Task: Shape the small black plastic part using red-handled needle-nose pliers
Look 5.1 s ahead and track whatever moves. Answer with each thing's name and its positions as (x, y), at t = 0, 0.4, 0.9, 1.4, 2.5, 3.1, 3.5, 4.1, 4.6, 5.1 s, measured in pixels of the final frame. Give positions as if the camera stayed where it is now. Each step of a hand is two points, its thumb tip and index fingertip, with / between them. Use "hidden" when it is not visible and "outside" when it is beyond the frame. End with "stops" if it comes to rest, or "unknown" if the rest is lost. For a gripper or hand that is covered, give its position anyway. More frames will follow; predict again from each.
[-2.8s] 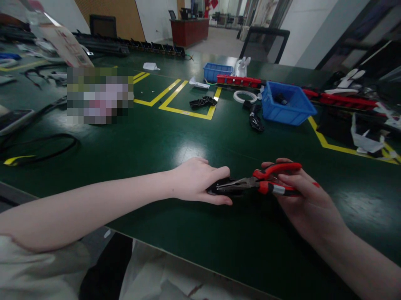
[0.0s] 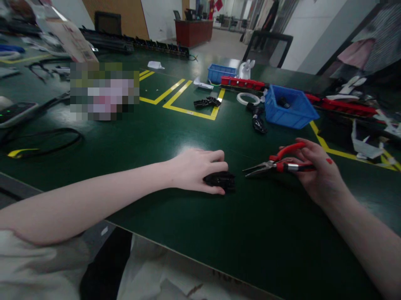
red-handled needle-nose pliers: (276, 163) (270, 164) (269, 166) (274, 164) hidden (263, 149) (256, 161) (256, 179) (267, 180) (263, 199)
small black plastic part: (221, 180) (220, 174) (219, 174) (222, 170) (223, 169) (220, 172) (221, 175) (226, 175) (229, 173) (228, 182)
left hand: (223, 194)/(222, 173) (223, 192)/(226, 168) (223, 188)/(226, 167) (228, 183)/(226, 166) (227, 181)/(231, 168) (223, 184)/(230, 168) (227, 188)/(227, 174) (237, 190)/(239, 172) (234, 185)/(246, 160) (235, 207)/(251, 180)
right hand: (299, 148)/(296, 141) (284, 163)/(286, 147) (268, 176)/(269, 160) (273, 166)/(276, 156) unknown

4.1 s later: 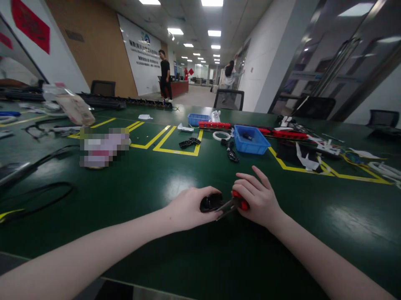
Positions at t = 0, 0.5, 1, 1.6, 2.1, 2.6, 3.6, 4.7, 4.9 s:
red-handled needle-nose pliers: (236, 201) (244, 201) (242, 217) (240, 215) (241, 202) (243, 203) (242, 204) (237, 211) (237, 212)
small black plastic part: (212, 203) (214, 200) (213, 208) (215, 210) (215, 208) (215, 208) (214, 215) (215, 225) (215, 226)
left hand: (222, 214)/(222, 197) (219, 210)/(225, 186) (221, 229)/(231, 202) (224, 234)/(228, 203) (229, 234)/(226, 201) (231, 230)/(223, 201) (217, 228)/(230, 210) (226, 246)/(223, 224) (227, 245)/(224, 222)
right hand: (237, 195)/(232, 193) (236, 201)/(231, 193) (233, 213)/(228, 210) (235, 213)/(225, 204) (240, 199)/(240, 199) (245, 201)/(243, 200) (244, 197)/(242, 201) (236, 201)/(237, 206) (236, 202)/(237, 207)

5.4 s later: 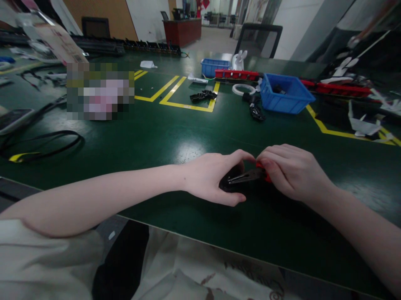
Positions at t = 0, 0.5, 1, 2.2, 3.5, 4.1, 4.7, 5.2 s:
red-handled needle-nose pliers: (259, 172) (259, 172) (258, 173) (255, 174) (254, 170) (249, 173) (260, 165) (262, 164)
small black plastic part: (231, 181) (230, 180) (229, 181) (228, 183) (229, 179) (228, 179) (229, 169) (232, 168)
left hand: (244, 200)/(255, 163) (236, 196)/(261, 152) (236, 198)/(262, 154) (231, 200)/(265, 154) (229, 199)/(262, 151) (229, 198)/(262, 151) (229, 188)/(256, 138) (243, 185)/(252, 164)
right hand: (261, 160)/(261, 171) (262, 161)/(261, 169) (262, 160)/(263, 172) (260, 161)/(264, 175) (260, 159)/(258, 169) (258, 159)/(255, 169) (267, 152)/(263, 159) (269, 153)/(263, 160)

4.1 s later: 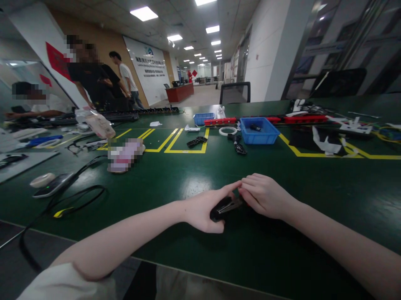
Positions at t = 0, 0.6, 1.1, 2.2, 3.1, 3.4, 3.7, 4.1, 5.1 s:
red-handled needle-nose pliers: (237, 202) (245, 193) (245, 193) (246, 196) (244, 197) stops
small black plastic part: (220, 210) (220, 201) (222, 199) (225, 206) stops
left hand: (224, 228)/(242, 182) (223, 218)/(235, 173) (232, 213)/(239, 194) (236, 218)/(223, 207) stops
right hand: (240, 189)/(243, 197) (246, 182)/(247, 188) (246, 183)/(246, 189) (247, 186)/(247, 191) (245, 186)/(246, 192) stops

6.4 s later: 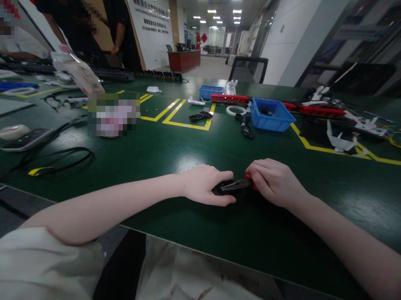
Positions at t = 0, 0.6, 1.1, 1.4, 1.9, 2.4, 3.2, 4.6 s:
red-handled needle-nose pliers: (247, 182) (248, 182) (241, 184) (247, 181) (247, 181) (249, 176) (255, 171) (255, 175)
small black plastic part: (224, 188) (223, 189) (224, 189) (223, 189) (225, 188) (226, 182) stops
left hand: (235, 202)/(223, 189) (235, 204)/(224, 189) (234, 204)/(226, 188) (234, 204)/(224, 189) (235, 202)/(231, 185) (233, 201)/(239, 174) (236, 180)/(236, 183) (228, 193)/(222, 175)
right hand: (250, 171)/(250, 181) (251, 171)/(250, 179) (244, 174)/(244, 183) (250, 171)/(249, 180) (248, 169)/(246, 180) (251, 165)/(250, 176) (259, 161)/(255, 171) (258, 164)/(256, 174)

